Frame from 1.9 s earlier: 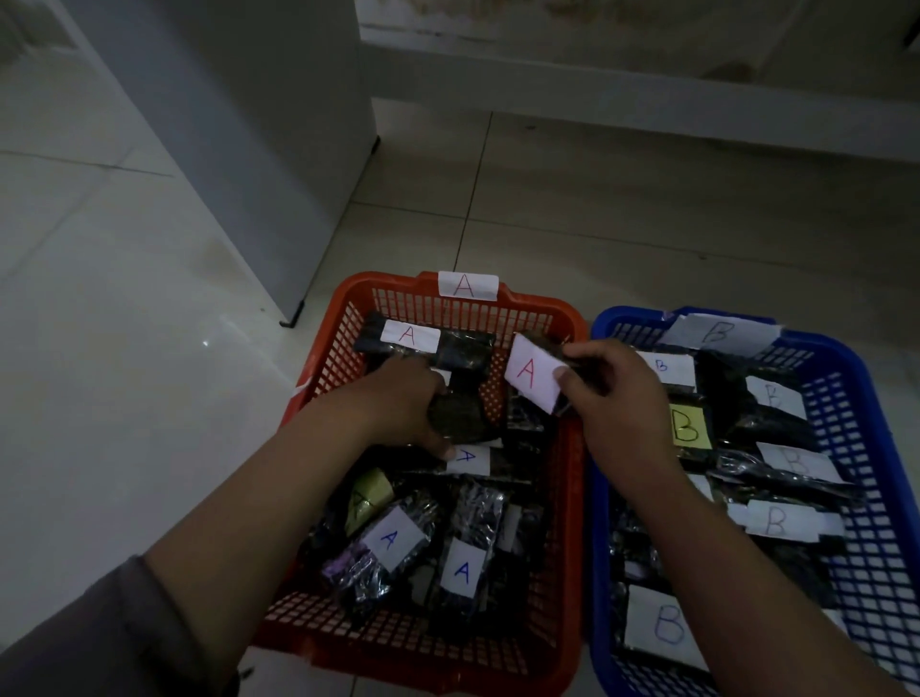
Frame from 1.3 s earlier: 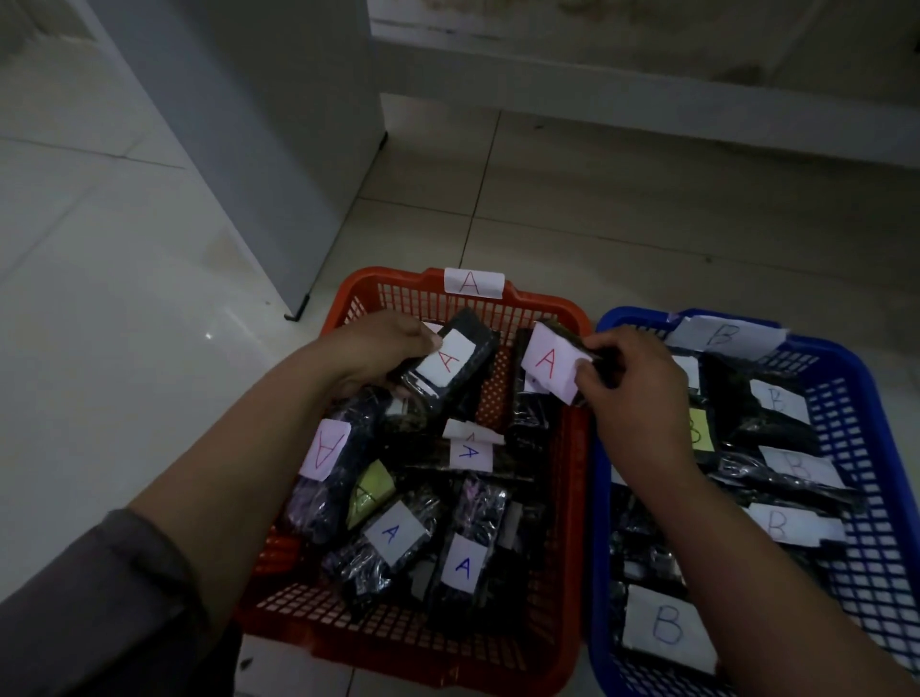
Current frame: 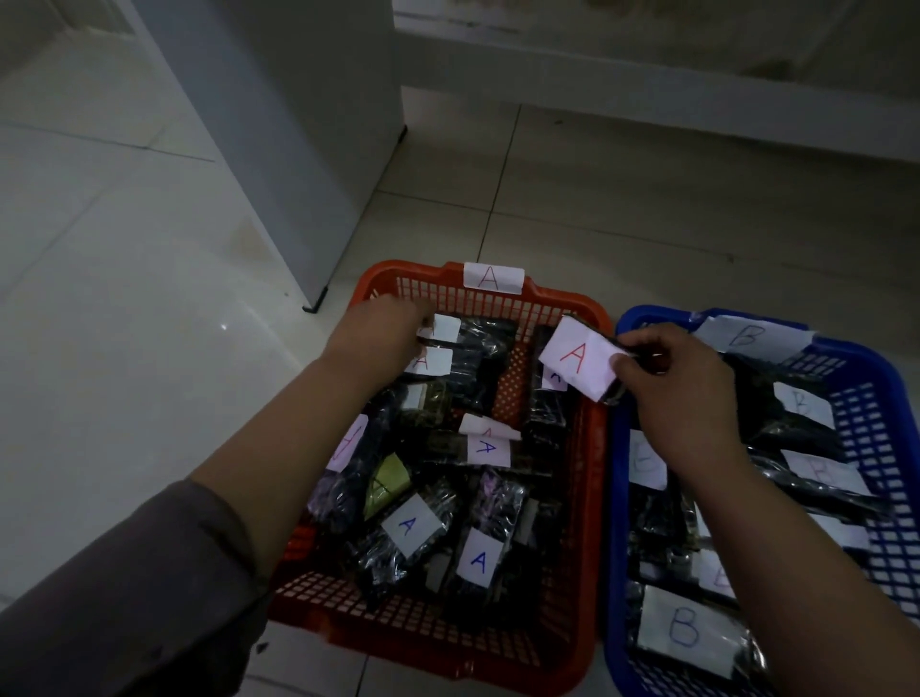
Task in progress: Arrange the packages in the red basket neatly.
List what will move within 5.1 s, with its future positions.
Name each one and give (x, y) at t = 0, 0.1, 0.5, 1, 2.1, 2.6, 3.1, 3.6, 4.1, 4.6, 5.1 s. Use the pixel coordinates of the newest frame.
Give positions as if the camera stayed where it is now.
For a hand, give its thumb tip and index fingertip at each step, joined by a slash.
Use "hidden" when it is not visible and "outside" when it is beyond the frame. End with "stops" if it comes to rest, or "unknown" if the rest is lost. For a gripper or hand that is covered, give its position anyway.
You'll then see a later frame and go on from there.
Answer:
black package with large white label, red A: (586, 359) (586, 359) (602, 350) (607, 344) (597, 348) (589, 352) (513, 354) (560, 346) (539, 352) (539, 348) (537, 358)
long black package with red A label: (457, 333) (457, 333) (457, 333) (457, 333) (421, 320) (423, 308) (452, 332) (454, 332) (445, 333) (438, 329) (435, 320)
black package with small red A label: (443, 364) (441, 365) (422, 355) stops
narrow black package with small blue A label: (551, 382) (551, 382) (551, 382) (551, 382) (521, 368) (526, 380) (511, 373) stops
left hand: (419, 337)/(429, 319) (424, 344)/(431, 336) (413, 416)/(435, 374) (455, 370)/(457, 367) (493, 362)/(497, 330) (507, 374)/(517, 312) (443, 351)/(442, 319) (424, 328)/(438, 304) (418, 312)/(426, 284) (408, 330)/(420, 291) (403, 312)/(418, 276)
right hand: (619, 355)/(618, 336) (619, 354)/(618, 336) (644, 348)/(642, 326) (639, 349)/(639, 332) (630, 350)/(630, 333) (620, 356)/(623, 340) (543, 349)/(526, 323) (588, 344)/(580, 312) (561, 354)/(555, 324) (563, 350)/(558, 317) (559, 356)/(551, 328)

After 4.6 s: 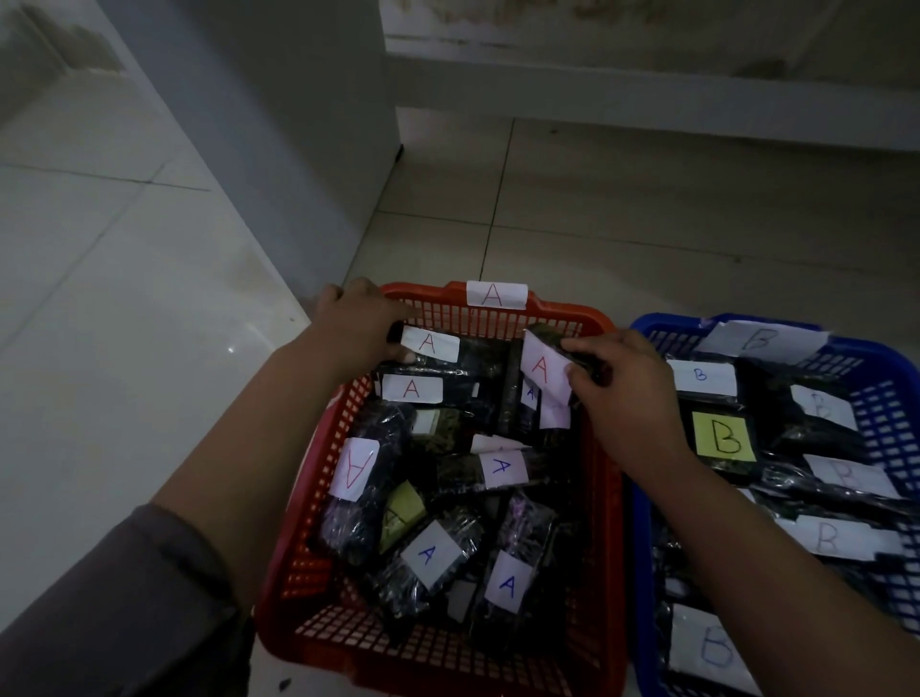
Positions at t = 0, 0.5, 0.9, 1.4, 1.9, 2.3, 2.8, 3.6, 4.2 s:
black package with large white label, red A: (549, 364) (548, 373) (565, 353) (573, 345) (538, 360) (556, 351) (544, 375) (499, 427) (432, 549)
black package with small red A label: (425, 389) (425, 389) (425, 389) (425, 389) (449, 385) (434, 384) (460, 391) (423, 386) (423, 386)
olive wrapped package with black A label: (436, 425) (436, 425) (436, 425) (436, 425) (436, 425) (436, 425) (436, 425) (423, 431) (419, 442)
left hand: (415, 351)/(425, 311) (410, 334)/(423, 298) (420, 331)/(422, 313) (441, 361)/(452, 330) (424, 389)/(445, 387) (404, 360)/(421, 352) (440, 395)/(478, 381) (407, 457)/(412, 402) (381, 412)/(401, 375)
right hand: (573, 365)/(567, 332) (570, 370)/(559, 342) (596, 349)/(584, 320) (607, 342)/(601, 317) (565, 354)/(551, 332) (589, 345)/(579, 320) (580, 358)/(565, 349) (552, 376)/(537, 348) (480, 492)/(476, 457)

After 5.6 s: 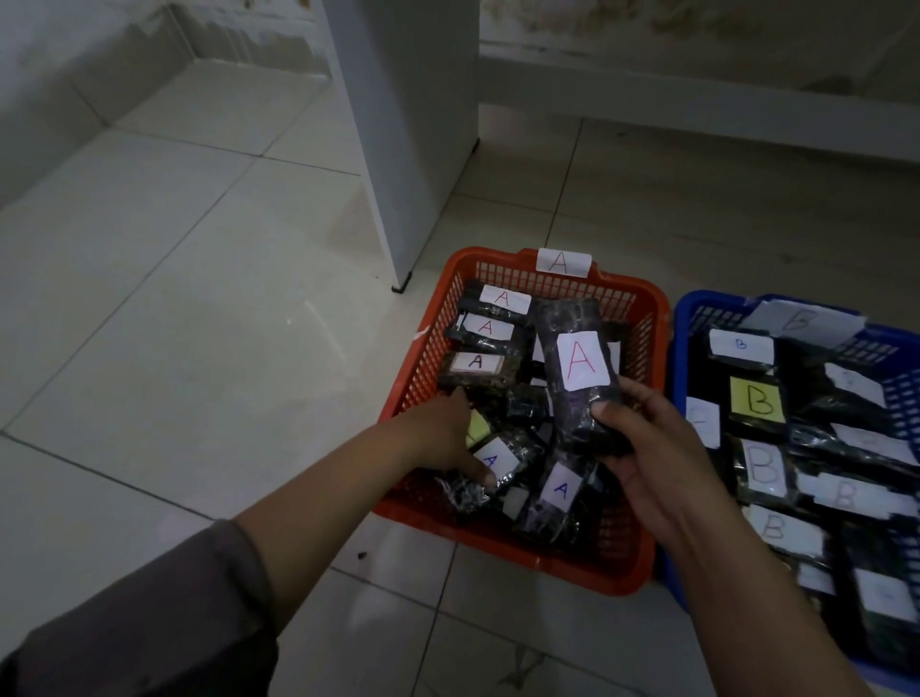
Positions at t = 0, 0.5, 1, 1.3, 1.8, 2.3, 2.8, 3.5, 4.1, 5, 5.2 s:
large purplish-black package with red A label: (579, 371) (600, 363) (606, 371) (560, 395) (443, 441) (435, 445) stops
shiny wrapped package with blue A label: (492, 466) (500, 459) (497, 435) (442, 339) (412, 304) (429, 318) (487, 349) (569, 386) (514, 408) (485, 446) (485, 447)
black package with yellow A label: (474, 428) (477, 431) (476, 403) (428, 386) (425, 351) (439, 364) (454, 407) (439, 360) (438, 370) (447, 390) (468, 381)
left hand: (500, 482)/(469, 394) (511, 472)/(473, 421) (507, 449)/(479, 388) (454, 357)/(429, 331) (422, 311)/(427, 323) (441, 327)/(432, 330) (462, 323)/(476, 346) (440, 347)/(436, 324) (437, 354)/(437, 331) (448, 372)/(449, 351) (467, 361)/(472, 348)
right hand: (590, 407)/(596, 376) (604, 399)/(604, 379) (602, 411)/(612, 381) (557, 428)/(584, 390) (449, 461)/(455, 436) (468, 459)/(460, 440) (506, 339)/(502, 329) (579, 381)/(575, 364) (522, 404)/(545, 356) (511, 424)/(510, 398) (502, 371)/(529, 327)

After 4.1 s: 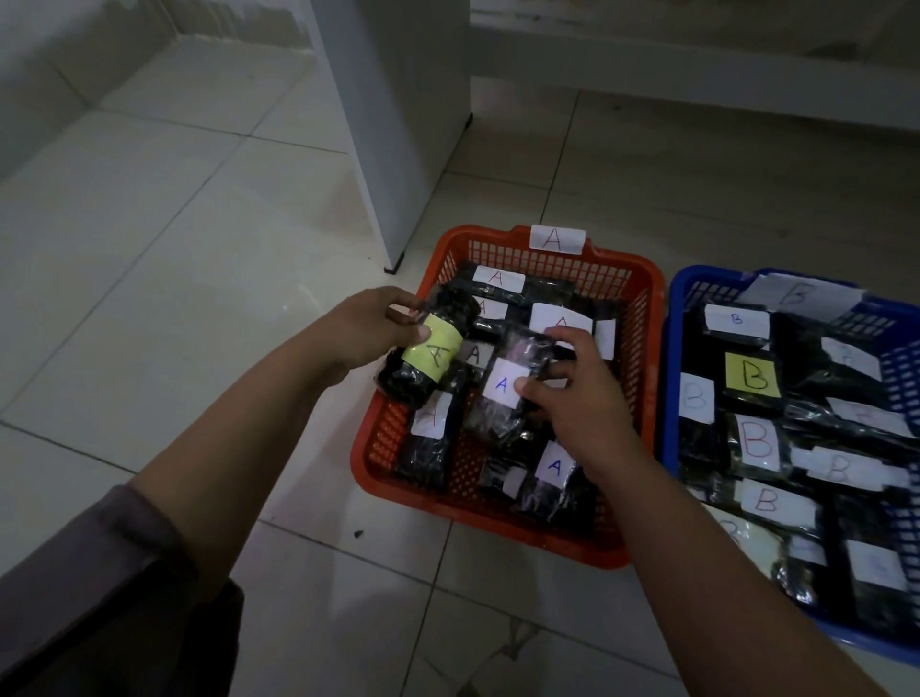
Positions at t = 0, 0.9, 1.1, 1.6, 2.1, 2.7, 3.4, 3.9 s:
long slim black package with blue A label: (523, 366) (523, 366) (528, 364) (539, 360) (547, 357) (657, 337) (592, 354) (574, 370)
large purplish-black package with red A label: (430, 424) (430, 424) (430, 424) (430, 424) (430, 424) (430, 424) (430, 424) (440, 384)
shiny wrapped package with blue A label: (506, 385) (478, 425) stops
black package with yellow A label: (430, 349) (439, 369) (460, 360) (499, 336) (491, 301) (493, 330) (489, 339) (476, 335)
left hand: (428, 332)/(428, 310) (440, 351)/(440, 330) (458, 339)/(463, 326) (487, 384)/(495, 308) (473, 335)/(487, 276) (479, 364)/(486, 311) (490, 362)/(478, 321) (502, 467)/(463, 395)
right hand: (514, 381)/(537, 332) (504, 402)/(503, 376) (493, 348)/(520, 304) (516, 319)/(544, 318) (556, 378)/(566, 339) (674, 375)/(676, 319) (594, 393)/(588, 324) (596, 396)/(588, 345)

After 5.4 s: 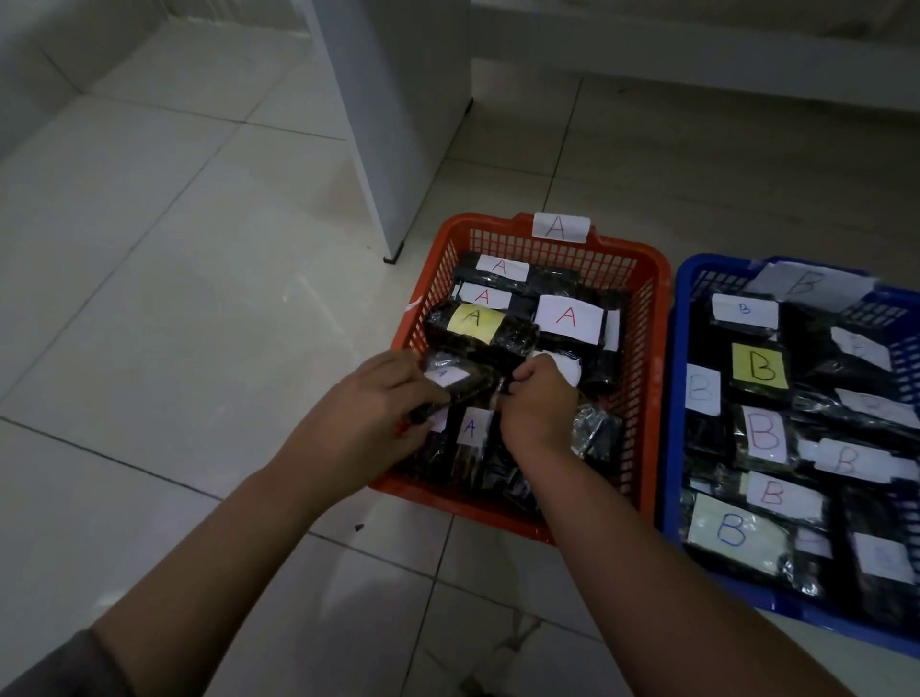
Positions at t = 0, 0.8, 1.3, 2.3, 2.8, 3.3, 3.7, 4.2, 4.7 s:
long slim black package with blue A label: (453, 381) (449, 367) (451, 365) (455, 402) (456, 398) stops
shiny wrapped package with blue A label: (473, 434) (466, 428) (479, 425) (479, 425) (479, 425) (494, 395) (480, 419) stops
black package with yellow A label: (479, 326) (479, 326) (479, 326) (479, 326) (479, 326) (479, 326) (485, 326) (493, 317) (575, 428)
purple-tinted wrapped package with blue A label: (589, 428) (591, 423) (572, 451) (599, 436) (668, 363) (645, 397) (599, 410) (613, 375) (690, 315)
left hand: (423, 435)/(440, 399) (459, 441)/(487, 373) (473, 430)/(489, 367) (440, 430)/(414, 393) (446, 404)/(458, 359) (527, 481)/(543, 432) (473, 343)/(488, 291) (488, 348)/(504, 293) (575, 459)/(592, 380)
right hand: (516, 392)/(513, 375) (493, 441)/(492, 430) (582, 449)/(594, 373) (567, 448)/(573, 376) (635, 364)/(648, 323) (595, 414)/(601, 385) (562, 416)/(564, 394) (583, 416)/(592, 356) (647, 355)/(691, 306)

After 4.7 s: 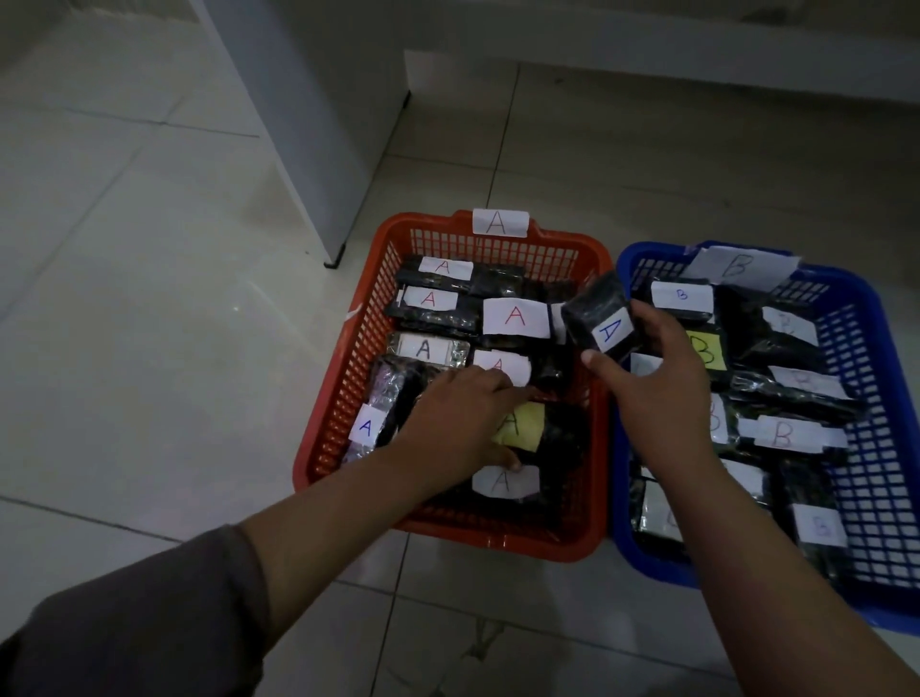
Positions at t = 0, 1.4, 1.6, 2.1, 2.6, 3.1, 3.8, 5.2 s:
long slim black package with blue A label: (372, 418) (372, 418) (372, 418) (363, 426) (367, 428) (364, 434) (366, 433) (369, 469)
purple-tinted wrapped package with blue A label: (602, 319) (539, 367) (539, 368) (539, 369) (538, 373) (537, 371) (537, 377) (544, 374)
left hand: (527, 459)/(539, 377) (486, 445)/(505, 377) (470, 457)/(471, 363) (385, 409)/(393, 333) (385, 410)/(406, 360) (418, 369)/(434, 342) (387, 400)/(418, 356) (424, 424)/(413, 365)
right hand: (588, 349)/(627, 297) (548, 390)/(543, 331) (545, 393)/(545, 333) (539, 390)/(541, 335) (524, 408)/(530, 341) (541, 387)/(535, 342) (556, 389)/(543, 359) (539, 423)/(535, 392)

